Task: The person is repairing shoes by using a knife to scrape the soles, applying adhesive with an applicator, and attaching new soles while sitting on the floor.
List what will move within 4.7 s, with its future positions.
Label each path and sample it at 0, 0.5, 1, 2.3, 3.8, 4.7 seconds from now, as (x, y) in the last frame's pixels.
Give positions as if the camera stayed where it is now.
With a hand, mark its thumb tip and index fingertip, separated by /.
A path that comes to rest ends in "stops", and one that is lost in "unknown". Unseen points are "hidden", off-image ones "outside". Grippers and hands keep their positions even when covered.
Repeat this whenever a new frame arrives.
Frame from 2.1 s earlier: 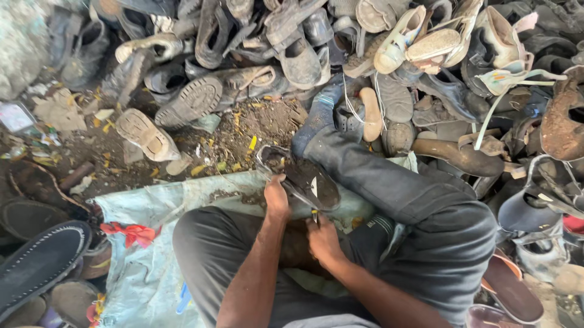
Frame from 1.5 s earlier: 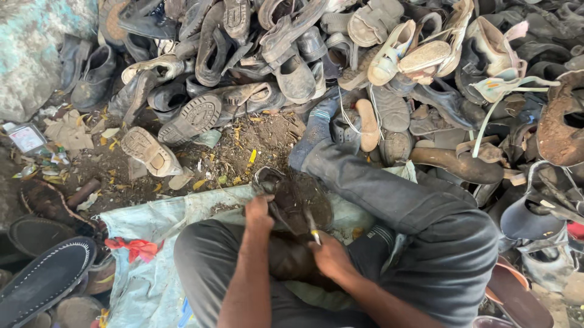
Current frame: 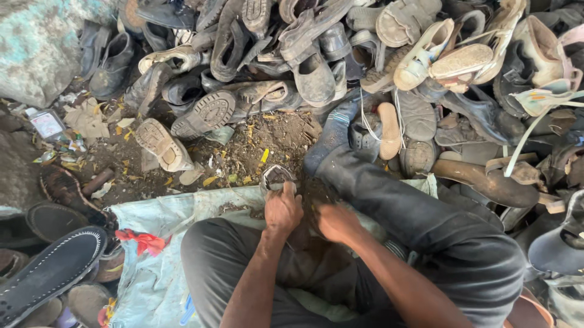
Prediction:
knife with yellow-banded handle: hidden (340, 229) (351, 216) (356, 197) (322, 214) (350, 199)
worn black shoe: (292, 196) (247, 207) (357, 138) (218, 216) hidden hidden
small dark brown shoe: hidden hidden hidden hidden (270, 183) (306, 183)
left hand: (300, 198)/(293, 190) (259, 198)/(251, 191) (370, 182)/(358, 185) (197, 246)/(204, 229) (277, 187)/(269, 188) (302, 197)/(305, 188)
right hand: (321, 220)/(314, 211) (342, 242)/(337, 237) (351, 226)/(354, 211) (354, 215)/(356, 200) (323, 226)/(325, 217) (349, 218)/(354, 204)

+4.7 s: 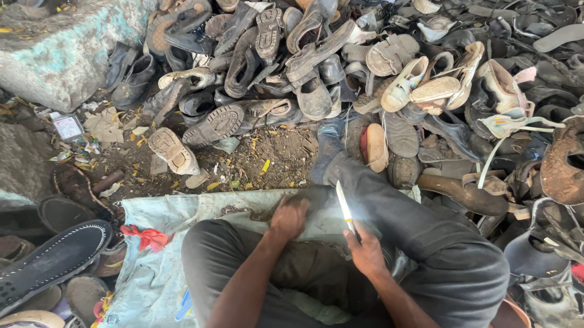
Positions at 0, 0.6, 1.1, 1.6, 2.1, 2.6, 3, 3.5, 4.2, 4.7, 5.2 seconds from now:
knife with yellow-banded handle: (347, 214) (338, 221) (319, 214) (318, 222) (315, 225) (307, 214) (307, 229) (304, 231) (309, 243) (312, 247) (306, 232)
right hand: (345, 232)/(351, 220) (341, 238)/(344, 223) (325, 228)/(325, 213) (325, 238)/(327, 223) (320, 238)/(323, 226) (310, 222)/(310, 226) (309, 239)/(305, 240) (306, 239)/(302, 245) (303, 249)/(308, 245) (306, 256)/(308, 258) (301, 237)/(298, 241)

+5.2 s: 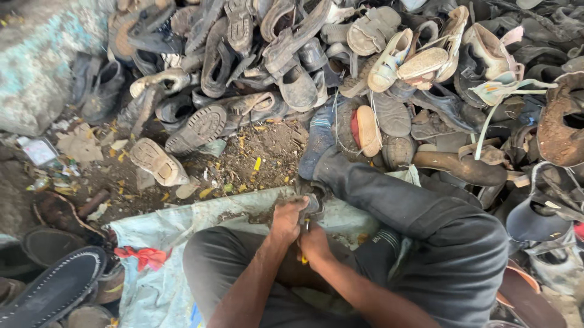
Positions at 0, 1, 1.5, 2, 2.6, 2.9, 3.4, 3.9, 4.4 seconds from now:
knife with yellow-banded handle: (307, 225) (332, 215) (325, 210) (317, 222) (319, 224) (310, 233) (323, 235) (319, 211) (321, 218)
small dark brown shoe: (308, 198) (294, 202) (289, 206) (287, 203) (290, 191) (284, 191) (292, 184) (291, 190) (295, 201)
left hand: (306, 199)/(308, 196) (320, 197)/(314, 195) (312, 188)/(308, 193) (303, 187)/(302, 195) (295, 177)/(297, 180) (282, 176)/(284, 176) (313, 191)/(298, 187) (309, 186)/(298, 189) (305, 183)/(298, 193)
right hand: (302, 230)/(300, 235) (335, 226)/(333, 226) (325, 220)/(325, 215) (318, 232)/(318, 224) (321, 230)/(322, 221) (312, 242)/(310, 235) (321, 241)/(322, 232) (319, 220)/(320, 216) (322, 227)/(323, 223)

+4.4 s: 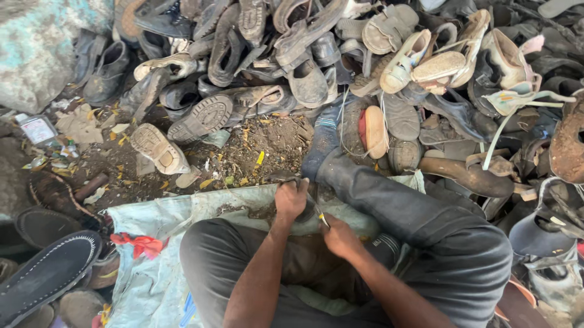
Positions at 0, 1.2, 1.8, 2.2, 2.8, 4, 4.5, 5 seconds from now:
knife with yellow-banded handle: (321, 216) (310, 241) (304, 228) (326, 222) (320, 217) (323, 217) (322, 200) (310, 184)
small dark brown shoe: (296, 197) (299, 198) (306, 197) (293, 196) (291, 192) (282, 192) (294, 203) (294, 203)
left hand: (307, 180)/(299, 189) (294, 173)/(304, 180) (292, 175)/(302, 179) (275, 188)/(267, 181) (305, 186)/(295, 168) (333, 154)/(320, 145) (300, 184)/(291, 183) (303, 186)/(297, 191)
right hand: (321, 226)/(322, 221) (307, 253)/(313, 252) (297, 230)/(296, 235) (327, 241)/(330, 233) (324, 230)/(321, 229) (324, 231)/(324, 223) (326, 215)/(325, 197) (316, 195)/(313, 185)

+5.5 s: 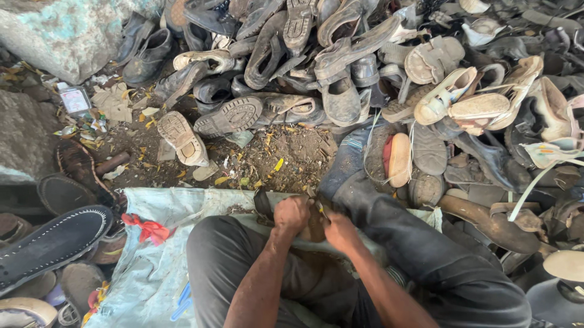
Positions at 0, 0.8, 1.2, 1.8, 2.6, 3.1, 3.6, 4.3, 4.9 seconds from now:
knife with yellow-banded handle: (322, 210) (337, 233) (345, 245) (350, 230) (378, 209) (392, 164) (422, 200) (377, 220) (341, 237)
small dark brown shoe: (299, 216) (295, 219) (281, 206) (314, 209) hidden hidden hidden hidden hidden
small red shoe with tan sole: (398, 159) (398, 159) (398, 159) (398, 159) (398, 159) (401, 155) (370, 197) (298, 209) (303, 197)
left hand: (312, 201)/(306, 205) (303, 215)/(301, 208) (270, 177)/(268, 180) (318, 205)/(312, 199) (72, 244)/(77, 237) (300, 212)/(293, 198) (308, 208)/(305, 200) (286, 194)/(270, 187) (295, 198)/(294, 190)
right hand: (321, 219)/(320, 212) (319, 252)/(321, 248) (352, 263)/(351, 246) (352, 249)/(355, 234) (371, 225)/(379, 216) (385, 173)/(404, 168) (385, 217)/(386, 218) (509, 269)/(496, 258) (338, 268)/(342, 268)

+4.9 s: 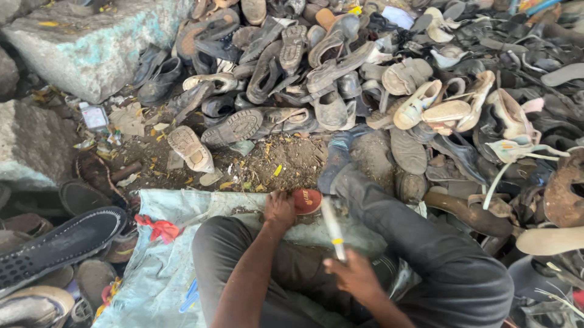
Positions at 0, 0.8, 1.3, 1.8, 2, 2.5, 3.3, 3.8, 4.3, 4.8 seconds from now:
knife with yellow-banded handle: (336, 237) (328, 246) (326, 234) (310, 212) (310, 212) (309, 215) (306, 220) (298, 225) (321, 245) (352, 239)
small red shoe with tan sole: (299, 201) (303, 196) (303, 196) (304, 196) (303, 195) (303, 196) (305, 196) (303, 197) (299, 199) (324, 207)
left hand: (292, 206)/(291, 198) (299, 205)/(301, 195) (298, 208)/(296, 206) (303, 213)/(300, 214) (300, 212)/(300, 213) (300, 211)/(299, 214) (305, 210)/(302, 208) (294, 199)/(296, 199) (285, 204)/(289, 202) (330, 221)/(328, 217)
right hand: (334, 266)/(339, 266) (323, 261)/(327, 266) (328, 248)/(328, 256) (313, 226)/(316, 220) (315, 229)/(318, 225) (316, 232)/(316, 227) (305, 229)/(304, 234) (297, 238)/(295, 239) (322, 260)/(318, 262) (348, 255)/(343, 256)

